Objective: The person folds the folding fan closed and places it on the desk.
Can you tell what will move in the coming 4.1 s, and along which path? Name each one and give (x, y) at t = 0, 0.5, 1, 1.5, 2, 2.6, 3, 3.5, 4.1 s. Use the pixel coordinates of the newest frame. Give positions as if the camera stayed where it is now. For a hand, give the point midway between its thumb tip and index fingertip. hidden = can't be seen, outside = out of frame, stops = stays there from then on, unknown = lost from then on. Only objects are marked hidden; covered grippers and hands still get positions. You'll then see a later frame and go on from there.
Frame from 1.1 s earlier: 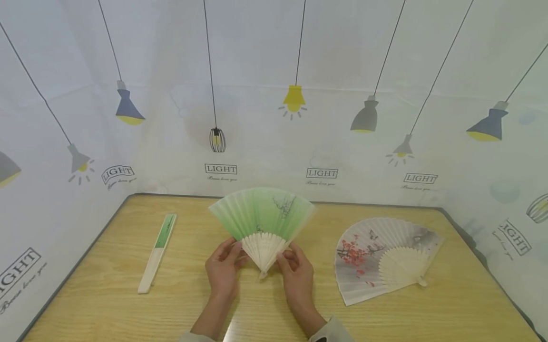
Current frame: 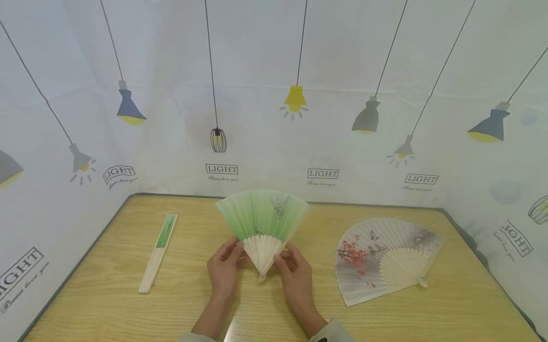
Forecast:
green folding fan: (262, 232) (262, 234) (261, 234) (261, 235) (261, 237) (260, 239) (260, 240) stops
right hand: (282, 244) (279, 246) (278, 246) (274, 244) (272, 246) (270, 247) (269, 247) stops

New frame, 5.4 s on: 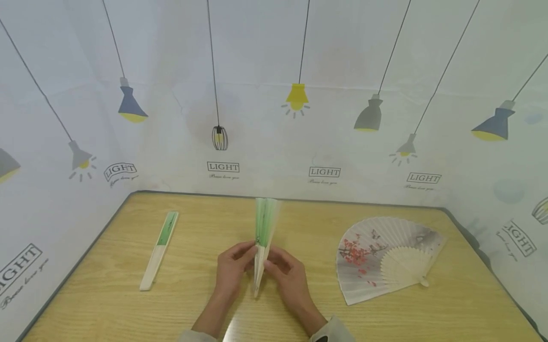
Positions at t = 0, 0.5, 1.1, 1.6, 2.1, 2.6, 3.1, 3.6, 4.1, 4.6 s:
green folding fan: (262, 244) (263, 245) (262, 246) (250, 246) (246, 246) (250, 248) (251, 248) (248, 249) (232, 247) (203, 251)
left hand: (259, 241) (260, 241) (259, 242) (249, 243) (244, 243) (247, 245) (249, 245) (248, 245) (231, 241) (203, 246)
right hand: (265, 249) (267, 249) (266, 248) (256, 248) (250, 249) (251, 251) (250, 249) (251, 246) (237, 247) (210, 251)

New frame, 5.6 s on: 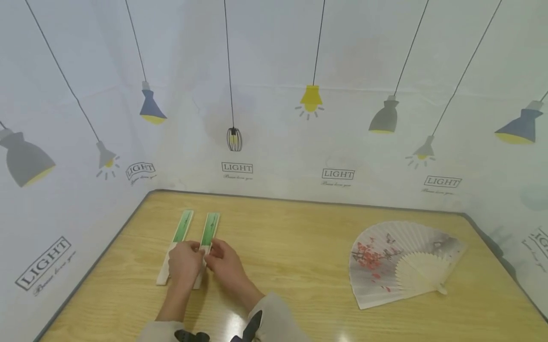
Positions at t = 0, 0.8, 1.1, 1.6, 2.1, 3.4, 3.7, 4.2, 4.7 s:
white folding fan with red blossoms: (405, 259) (405, 259) (405, 259) (405, 259) (405, 259) (405, 257) (405, 252) (402, 244) (396, 237)
left hand: (204, 244) (217, 232) (253, 233) (302, 244) (340, 269) (384, 308) (394, 307) (376, 276) (363, 263)
right hand: (212, 244) (251, 237) (300, 235) (355, 240) (411, 247) (446, 258) (445, 256) (439, 254) (432, 250)

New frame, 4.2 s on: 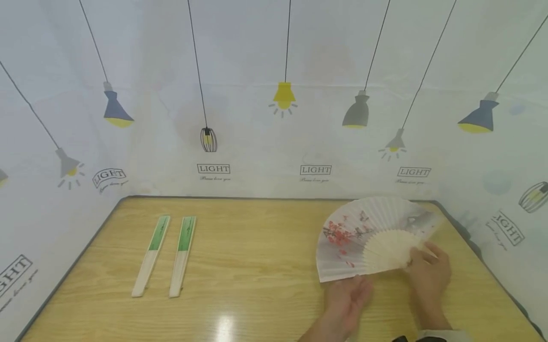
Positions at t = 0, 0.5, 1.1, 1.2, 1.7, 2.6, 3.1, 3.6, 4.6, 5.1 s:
white folding fan with red blossoms: (378, 236) (372, 229) (352, 226) (348, 227) (330, 226) (289, 226) (281, 221) (279, 223) stops
left hand: (355, 268) (342, 256) (314, 249) (310, 249) (290, 248) (250, 241) (241, 238) stops
right hand: (413, 242) (406, 239) (384, 240) (381, 241) (357, 244) (316, 247) (304, 245) (303, 245) (300, 245) (299, 245)

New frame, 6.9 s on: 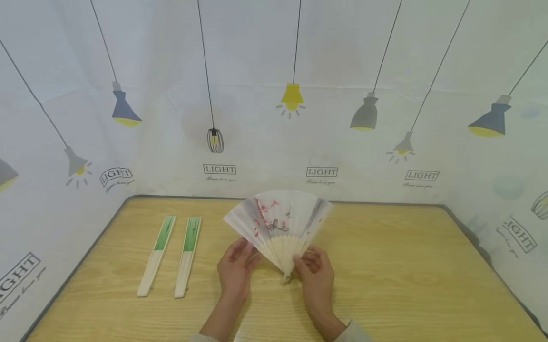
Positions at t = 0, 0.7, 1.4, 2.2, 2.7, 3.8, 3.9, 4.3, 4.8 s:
white folding fan with red blossoms: (282, 233) (282, 234) (280, 235) (279, 237) (277, 238) (276, 241) stops
left hand: (252, 237) (260, 240) (262, 241) stops
right hand: (299, 248) (298, 247) (296, 247) (293, 247) (290, 248) (285, 251) (285, 251) stops

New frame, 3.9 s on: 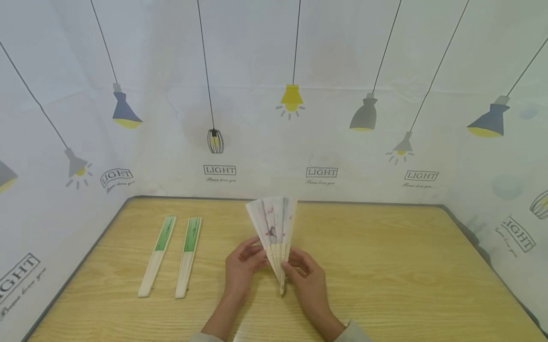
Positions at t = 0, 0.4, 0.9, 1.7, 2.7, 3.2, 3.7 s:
white folding fan with red blossoms: (276, 241) (275, 241) (275, 244) (275, 246) (273, 249) stops
right hand: (285, 251) (284, 252) (281, 253) (279, 255) (276, 257) stops

